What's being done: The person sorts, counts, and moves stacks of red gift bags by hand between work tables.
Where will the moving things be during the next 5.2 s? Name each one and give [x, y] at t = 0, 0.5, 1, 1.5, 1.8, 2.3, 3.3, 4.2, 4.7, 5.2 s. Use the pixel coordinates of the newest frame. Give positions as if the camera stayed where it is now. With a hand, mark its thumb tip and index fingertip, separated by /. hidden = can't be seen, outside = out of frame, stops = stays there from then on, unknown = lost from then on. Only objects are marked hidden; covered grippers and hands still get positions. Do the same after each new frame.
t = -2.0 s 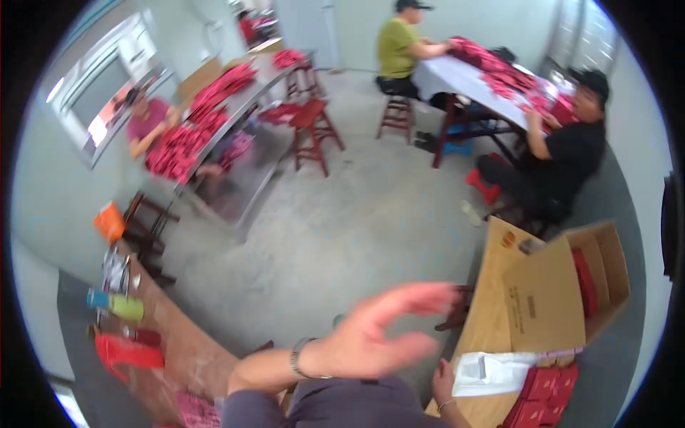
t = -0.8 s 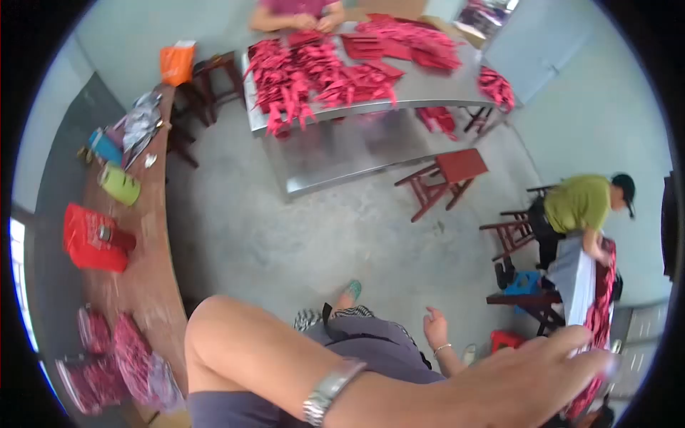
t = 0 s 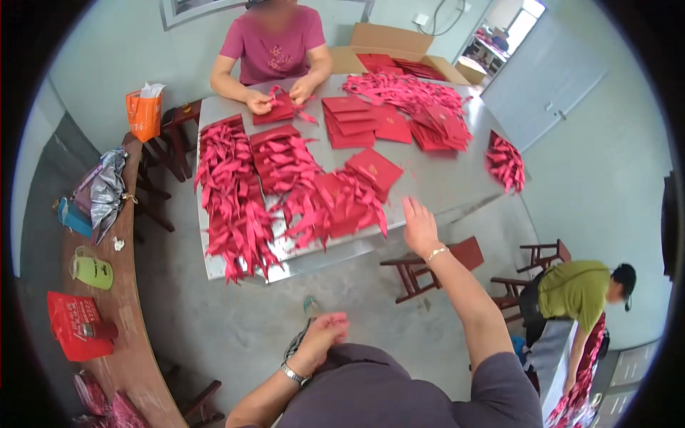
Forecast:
stack of red gift bags with ribbon handles: [351, 198] [347, 174] [340, 192] [334, 225] [340, 240] [368, 201] [343, 204] [331, 227] [328, 223] [325, 212]
bunch of red gift bags with ribbon handles: [283, 155] [283, 155] [283, 155] [283, 155] [283, 155] [283, 155] [283, 155] [272, 145] [295, 97] hidden
left hand: [344, 325]/[344, 316] [338, 271]/[338, 266] [375, 226]/[366, 230] [349, 227]/[336, 230] [350, 242]/[328, 251] [375, 216]/[345, 196] [339, 207]/[328, 207] [318, 230]/[309, 232] [316, 226]/[308, 224] [324, 236]/[320, 223]
right hand: [409, 227]/[407, 201] [378, 179]/[375, 160] [348, 180]/[337, 155] [339, 208]/[328, 190] [350, 221]/[338, 209] [392, 195]/[379, 185] [341, 140]/[329, 129] [299, 132]/[276, 131] [324, 104]/[314, 94] [352, 229]/[343, 207]

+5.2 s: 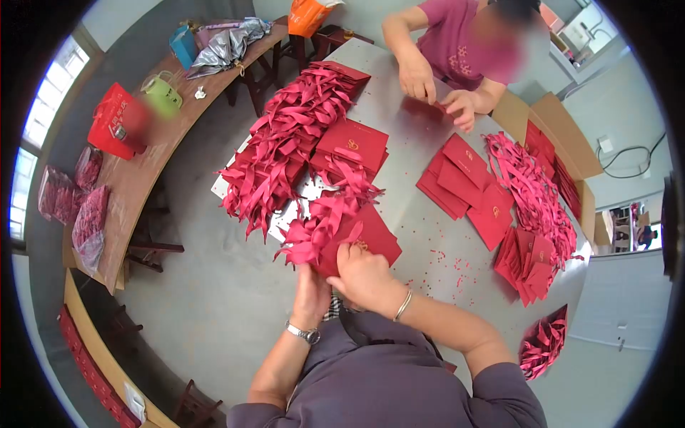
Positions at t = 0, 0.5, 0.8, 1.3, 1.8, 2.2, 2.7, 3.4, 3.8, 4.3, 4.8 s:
stack of red gift bags with ribbon handles: [337, 238] [340, 261] [348, 265] [367, 272] [361, 277] [370, 285] [374, 286] [311, 282] [311, 270] [329, 255] [337, 253]
small bunch of red gift bags: [349, 153] [349, 153] [349, 153] [349, 153] [349, 153] [349, 153] [349, 153] [349, 153] [350, 152] [407, 135] [357, 245]
right hand: [335, 278]/[348, 254] [358, 249]/[362, 219] [414, 268]/[400, 238] [405, 341]/[411, 301] [405, 343]/[407, 320] [398, 343]/[410, 324] [399, 342]/[393, 338] [416, 248]/[418, 224] [377, 174]/[364, 158] [424, 134]/[429, 132] [336, 271]/[336, 248]

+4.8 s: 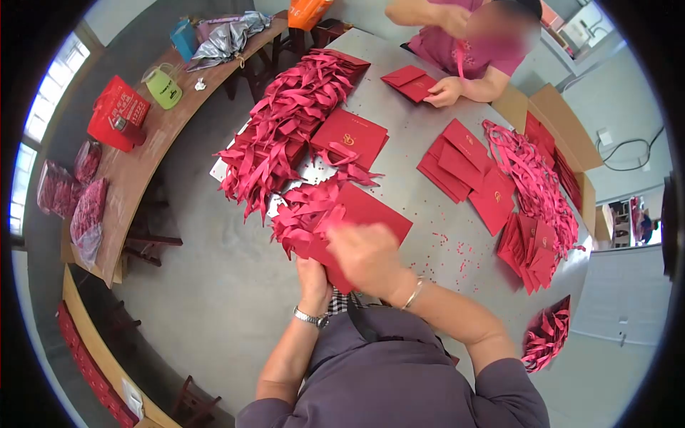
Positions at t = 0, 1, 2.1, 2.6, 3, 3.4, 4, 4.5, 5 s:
stack of red gift bags with ribbon handles: [337, 230] [385, 218] [403, 225] [410, 240] [416, 242] [435, 232] [428, 230] [412, 273] [300, 338]
left hand: [315, 242]/[318, 236] [372, 266]/[369, 238] [382, 240]/[373, 216] [377, 238]/[383, 222] [389, 246]/[394, 228] [418, 260]/[398, 216] [390, 200]/[387, 195] [387, 309]/[383, 287] [279, 330]/[270, 295]
right hand: [336, 246]/[337, 221] [402, 261]/[413, 209] [413, 229]/[421, 180] [423, 277]/[462, 225] [431, 265]/[468, 217] [446, 268]/[473, 224] [445, 265]/[463, 232] [445, 281]/[434, 265] [332, 325]/[323, 302]

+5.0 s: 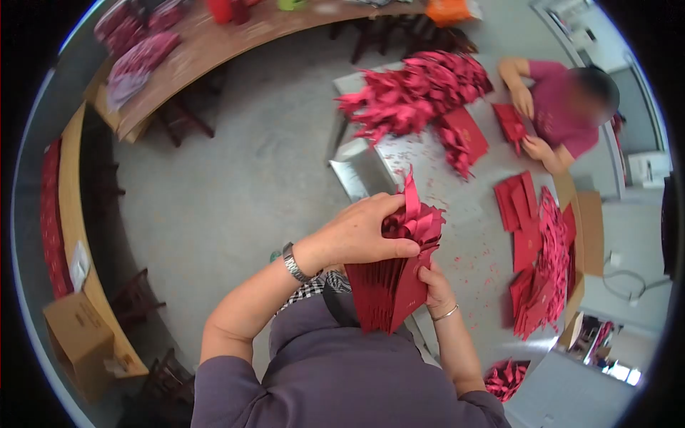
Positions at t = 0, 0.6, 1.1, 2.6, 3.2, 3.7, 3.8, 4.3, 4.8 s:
stack of red gift bags with ribbon handles: [391, 267] [165, 267] [89, 256] [55, 239] [66, 251] [61, 252] stops
left hand: [408, 246]/[404, 211] [109, 255]/[104, 248] [64, 275]/[62, 271] [55, 248]/[58, 249] [67, 258]/[69, 261] [61, 259]/[62, 269] [63, 259]/[65, 268] [65, 259]/[66, 268] [72, 254]/[74, 266]
right hand: [421, 268]/[405, 247] [156, 254]/[165, 243] [77, 244]/[88, 242] [50, 235]/[53, 234] [63, 249]/[65, 247] [58, 250]/[59, 245] [59, 251]/[60, 245] [65, 250]/[61, 242] [54, 243]/[55, 239]

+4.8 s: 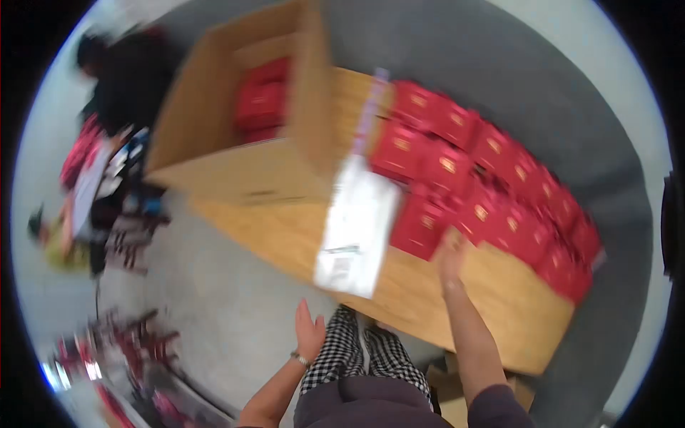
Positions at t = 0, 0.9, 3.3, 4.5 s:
left hand: [321, 319]/[303, 302] outside outside outside
right hand: [447, 237]/[460, 232] [227, 372]/[222, 361] outside outside

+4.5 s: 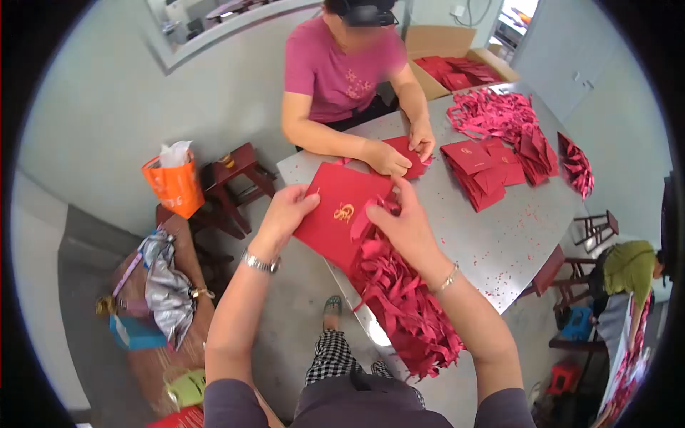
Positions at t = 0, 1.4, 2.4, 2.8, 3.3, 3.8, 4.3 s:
small stack of red gift bags: [342, 214] [332, 214] [342, 224] [336, 225] [347, 222] [350, 227] [348, 249]
left hand: [317, 199]/[321, 196] [330, 235]/[334, 238] [345, 248]/[349, 246] [336, 259]/[341, 250] [338, 239]/[335, 224] [334, 243]/[319, 221] [334, 246]/[370, 208]
right hand: [371, 210]/[385, 185] [357, 213]/[369, 203] [358, 230]/[383, 233] [362, 242]/[381, 227] [363, 240]/[383, 207] [367, 237]/[386, 215] [342, 250]/[351, 231]

